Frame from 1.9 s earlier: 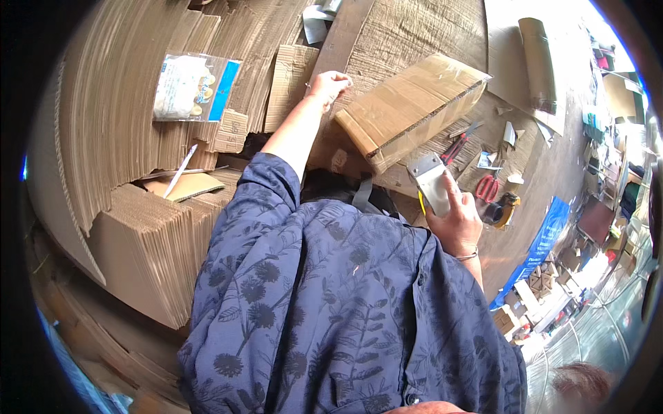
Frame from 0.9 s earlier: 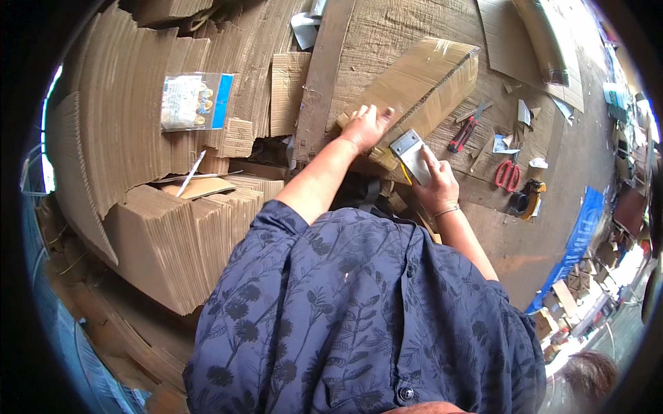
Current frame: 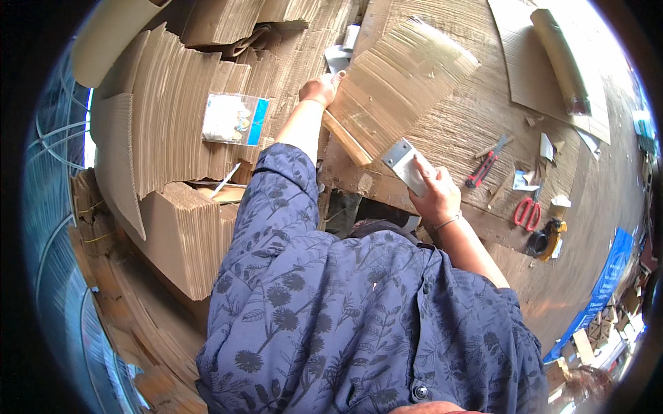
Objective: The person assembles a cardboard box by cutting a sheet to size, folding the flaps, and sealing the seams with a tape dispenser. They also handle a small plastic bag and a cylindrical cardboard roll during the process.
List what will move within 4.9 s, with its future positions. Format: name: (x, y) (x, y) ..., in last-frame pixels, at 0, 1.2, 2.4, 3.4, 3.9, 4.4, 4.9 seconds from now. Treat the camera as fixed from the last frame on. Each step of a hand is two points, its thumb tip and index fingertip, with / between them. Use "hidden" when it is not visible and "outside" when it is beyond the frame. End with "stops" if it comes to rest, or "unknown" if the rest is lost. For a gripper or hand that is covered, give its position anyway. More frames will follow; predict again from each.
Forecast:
triangular cardboard box: (399, 89) (353, 83) (371, 78) (419, 127) (418, 145) (412, 140) (419, 166)
white and yellow tape dispenser: (408, 167) (388, 146) (426, 151) (561, 161) (562, 169) (562, 175) (562, 175)
left hand: (342, 73)/(332, 80) (311, 70)/(298, 85) (334, 87)/(323, 72) (373, 152)/(349, 114) (355, 138)/(352, 130) (366, 140)/(371, 135) (429, 179)/(429, 164)
right hand: (413, 191)/(416, 156) (400, 169)/(392, 137) (431, 164)/(432, 143) (560, 172)/(570, 160) (544, 166)/(556, 148) (463, 149)/(471, 121) (513, 194)/(520, 180)

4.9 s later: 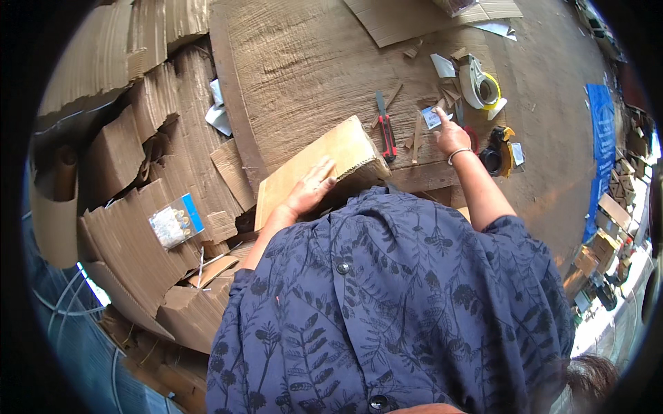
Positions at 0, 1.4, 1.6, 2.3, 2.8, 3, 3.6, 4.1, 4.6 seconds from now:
triangular cardboard box: (323, 171) (296, 204) stops
printed shipping label: (433, 117) (427, 132) (424, 131) (419, 131) (429, 124) (426, 127) (419, 123) (414, 127) (415, 129)
left hand: (333, 180)/(332, 163) (378, 148)/(384, 147) (389, 159)/(391, 156) (387, 160)/(388, 156) (388, 159)/(390, 154) (370, 145)/(375, 140) (372, 152)/(376, 152) (370, 159)/(375, 157) (372, 159)/(378, 158)
right hand: (437, 133)/(438, 115) (413, 150)/(403, 150) (410, 148)/(404, 151) (409, 146)/(404, 149) (411, 140)/(401, 145) (412, 150)/(402, 146) (416, 137)/(402, 128) (412, 141)/(399, 130) unknown

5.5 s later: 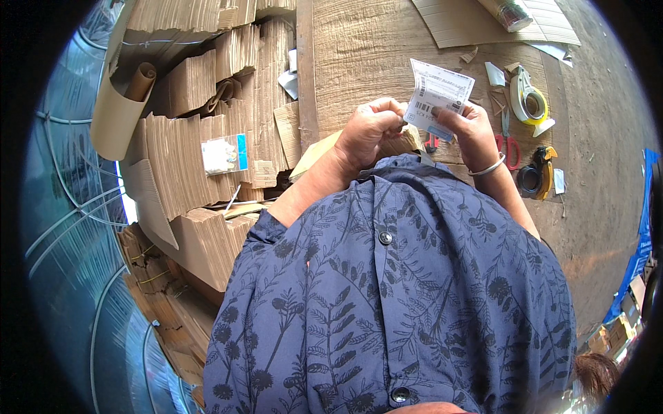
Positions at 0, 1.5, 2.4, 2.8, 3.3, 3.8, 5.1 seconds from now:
printed shipping label: (438, 98) (404, 96) (363, 98) (345, 105) (341, 111) (344, 117) (349, 132)
left hand: (398, 120)/(403, 118) (397, 123)/(399, 119) (353, 111)/(349, 104) (322, 108)/(325, 105) (325, 117)/(324, 116) (323, 121)/(327, 124) (317, 132)/(319, 127)
right hand: (437, 110)/(429, 103) (404, 115)/(404, 114) (388, 90)/(381, 98) (351, 97)/(338, 98) (359, 94)/(363, 91) (351, 108)/(354, 108) (363, 128)/(366, 131)

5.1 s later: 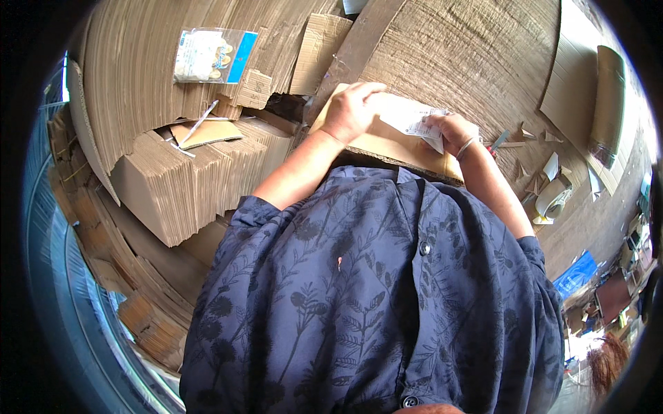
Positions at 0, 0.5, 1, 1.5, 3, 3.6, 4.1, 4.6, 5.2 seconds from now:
triangular cardboard box: (387, 135) (387, 135) (387, 135) (404, 133) (399, 126) (404, 126) (394, 123) (457, 155) (482, 181)
printed shipping label: (409, 117) (414, 124) (422, 131) (434, 132) (431, 128) (437, 129) (432, 126) hidden hidden
white label backing paper: hidden hidden hidden (479, 143) (463, 145) (469, 142) (513, 175) stops
left hand: (377, 97)/(381, 90) (397, 124)/(400, 118) (408, 139)/(411, 128) (429, 167)/(426, 126) (432, 150)/(432, 124) (448, 158)/(454, 135) (291, 105)/(309, 111) (431, 201)/(443, 145) (403, 121)/(414, 89)
right hand: (424, 119)/(421, 120) (430, 130)/(432, 123) (447, 140)/(448, 124) (484, 150)/(491, 140) (468, 148)/(481, 132) (471, 143)/(490, 129) (487, 164)/(496, 155) (519, 187)/(532, 180) (452, 214)/(455, 195)

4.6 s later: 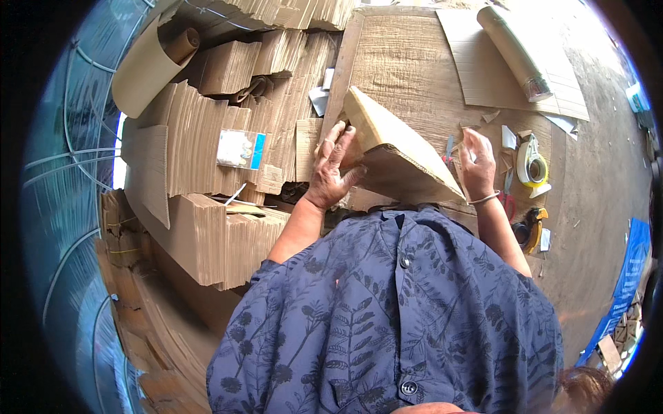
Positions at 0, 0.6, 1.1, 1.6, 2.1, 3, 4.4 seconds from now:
triangular cardboard box: (394, 153) (425, 162) (433, 291) (473, 311) (499, 306) (465, 280) (493, 285)
left hand: (362, 168)/(348, 128) (335, 136)/(343, 123) (394, 169)/(401, 169) (391, 226)/(403, 225) (369, 233)/(380, 222) (358, 250)/(359, 239) (460, 205)/(461, 196)
right hand: (458, 150)/(464, 137) (386, 175)/(381, 160) (377, 304)/(431, 318) (464, 324)/(495, 348) (503, 305)/(516, 317) (473, 288)/(478, 290) (500, 297)/(501, 294)

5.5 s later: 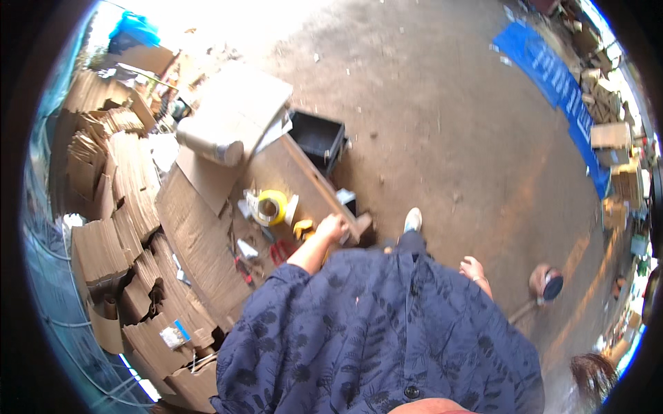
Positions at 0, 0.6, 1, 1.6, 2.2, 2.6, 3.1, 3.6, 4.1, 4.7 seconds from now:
left hand: (348, 227)/(344, 224) (349, 225)/(344, 222) (349, 212)/(349, 214) (322, 120)/(322, 123) (262, 73)/(262, 75) (233, 123)/(235, 125) (223, 95)/(227, 101) (238, 122)/(240, 139) (248, 107)/(248, 127) (230, 105)/(235, 115)
right hand: (460, 262)/(462, 256) (469, 187)/(467, 180) (451, 99)/(449, 96) (395, 34)/(393, 35) (307, 14)/(306, 16) (267, 22)/(270, 24) (215, 60)/(217, 62) (212, 79)/(214, 82) (227, 132)/(230, 134) (231, 151)/(231, 157)

